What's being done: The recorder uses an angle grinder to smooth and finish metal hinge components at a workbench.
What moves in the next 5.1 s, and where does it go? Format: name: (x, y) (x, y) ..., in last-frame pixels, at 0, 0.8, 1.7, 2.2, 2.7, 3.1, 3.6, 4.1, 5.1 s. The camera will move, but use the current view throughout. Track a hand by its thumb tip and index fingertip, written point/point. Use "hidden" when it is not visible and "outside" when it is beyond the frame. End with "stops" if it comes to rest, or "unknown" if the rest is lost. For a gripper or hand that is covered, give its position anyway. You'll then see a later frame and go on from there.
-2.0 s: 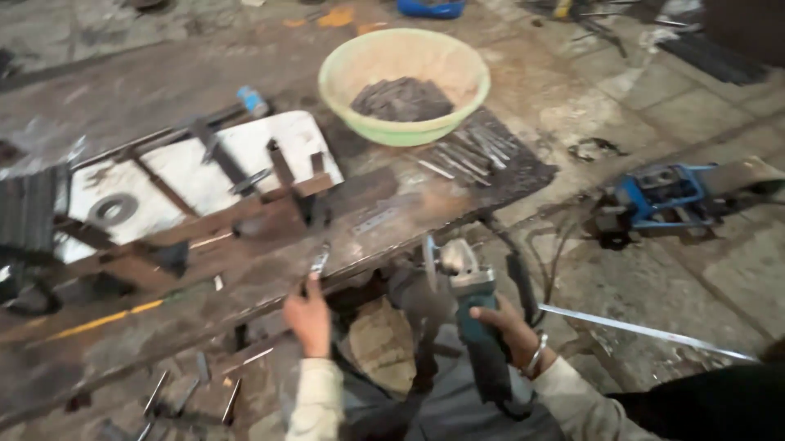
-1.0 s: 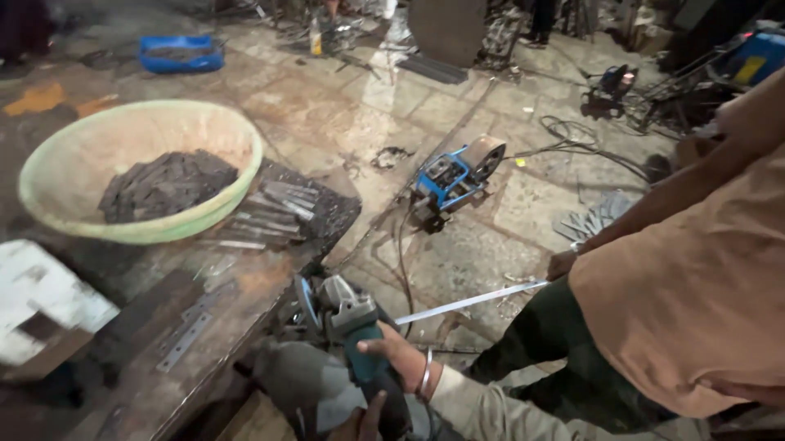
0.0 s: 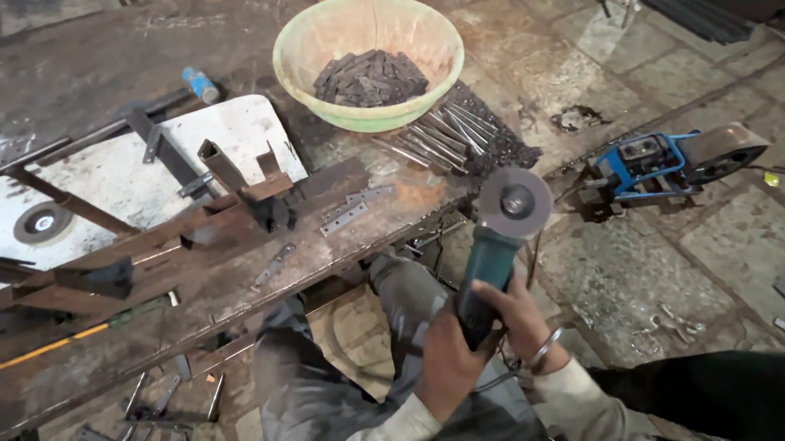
teal angle grinder: (493, 255) (432, 197) (435, 200) (432, 199) (430, 196) (426, 185) (416, 177) (415, 175) (412, 169)
green plastic basin of metal plates: (368, 62) (368, 62) (368, 62) (374, 69) (354, 49) (366, 44) (355, 55) stops
left hand: (500, 338)/(467, 307) (422, 351)/(392, 320) (371, 178)/(349, 162) (355, 136)/(345, 128) (329, 88)/(326, 91) (354, 67)/(335, 36) (300, 264)/(271, 256) (348, 291)/(336, 281) (274, 308)/(250, 304)
right hand: (479, 284)/(482, 263) (445, 225)/(447, 181) (437, 225)/(454, 192) (433, 224)/(459, 196) (429, 225)/(457, 193) (426, 210)/(451, 185) (413, 202)/(439, 170) (409, 199)/(438, 170) (406, 196)/(438, 164)

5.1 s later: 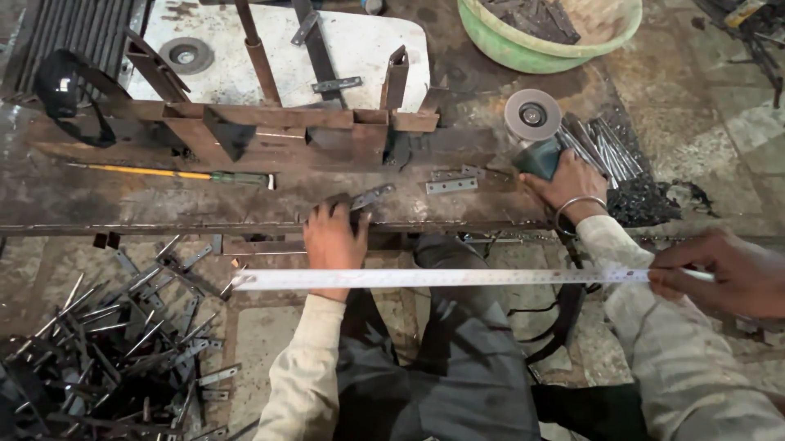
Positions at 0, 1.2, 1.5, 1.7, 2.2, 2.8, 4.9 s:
left hand: (366, 216)/(346, 202) (364, 214)/(348, 205) (363, 213)/(348, 203) (361, 215)/(345, 205) (360, 216)/(346, 206) (361, 217)/(348, 206) (382, 217)/(364, 212)

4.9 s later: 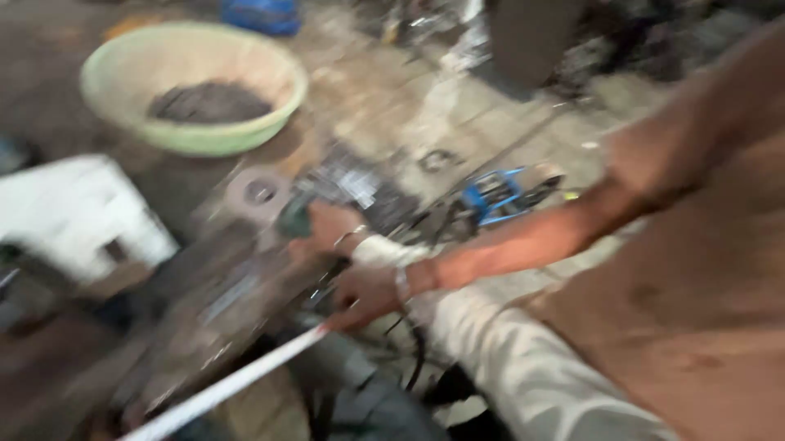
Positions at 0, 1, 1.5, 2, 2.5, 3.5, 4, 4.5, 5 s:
metal hinge strip with holes: (139, 380) (139, 380) (139, 380) (139, 380) (139, 380) (139, 380) (139, 380) (97, 413) (75, 426)
left hand: (181, 387)/(158, 398) (146, 400)/(117, 401) (144, 401)/(113, 401) (137, 399)/(111, 405) (138, 400)/(114, 408) (142, 403)/(112, 405) (140, 396)/(114, 408) (99, 414)/(86, 425) (67, 424)/(62, 424)

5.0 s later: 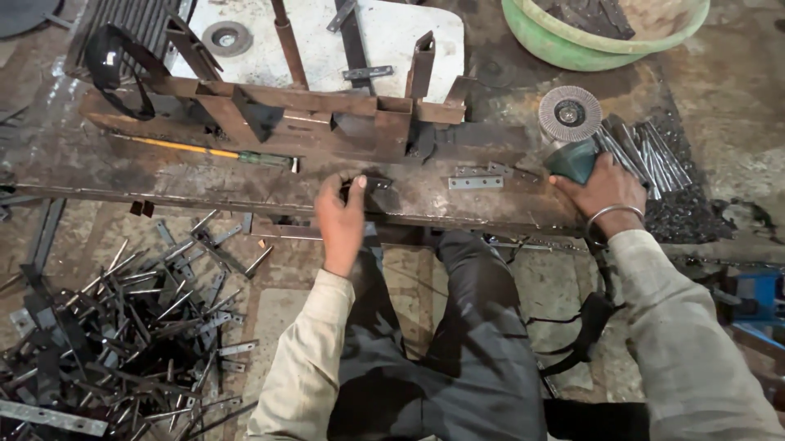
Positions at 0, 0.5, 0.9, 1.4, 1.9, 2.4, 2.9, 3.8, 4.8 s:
metal hinge strip with holes: (370, 184) (386, 176) (383, 168) (361, 168) (380, 176) (389, 186) (390, 184) stops
left hand: (361, 179)/(356, 177) (375, 178)/(359, 171) (361, 190)/(350, 178) (353, 177)/(342, 174) (357, 178)/(343, 178) (372, 178)/(352, 186) (386, 194)/(358, 184) (365, 190)/(347, 179) (362, 194)/(345, 186)
right hand: (551, 183)/(603, 170) (554, 183)/(602, 170) (557, 184)/(600, 178) (557, 189)/(599, 181) (551, 190)/(593, 181) stops

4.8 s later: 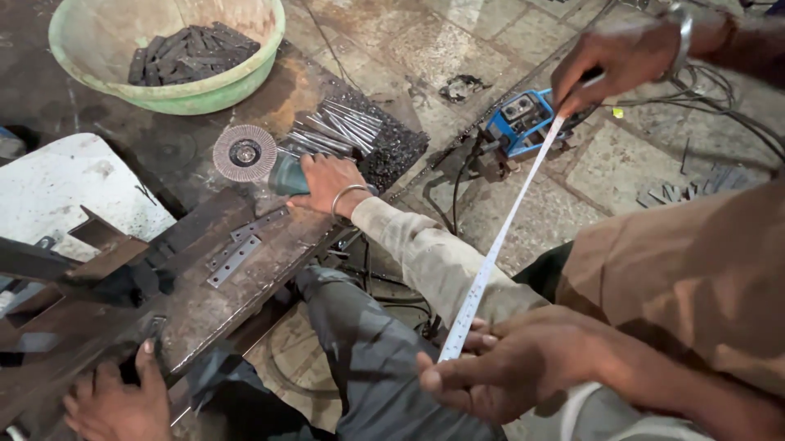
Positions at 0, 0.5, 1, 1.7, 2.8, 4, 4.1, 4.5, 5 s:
teal angle grinder: (288, 174) (290, 173) (293, 170) (285, 172) (287, 174) (268, 174) (266, 175) (263, 177) (277, 165)
left hand: (148, 364)/(122, 375) (140, 360)/(120, 362) (147, 358)/(129, 355) (155, 346)/(134, 368) (344, 366)/(337, 346) (133, 361)/(115, 371) (133, 359)/(115, 371) (134, 360)/(110, 371) (130, 352)/(111, 355)
right hand: (288, 207)/(313, 169) (292, 203)/(314, 168) (295, 199)/(316, 164) (288, 202)/(311, 165) (289, 205)/(313, 169) (480, 227)/(496, 223) (479, 226)/(493, 221) (406, 204)/(399, 186) (277, 196)/(301, 151)

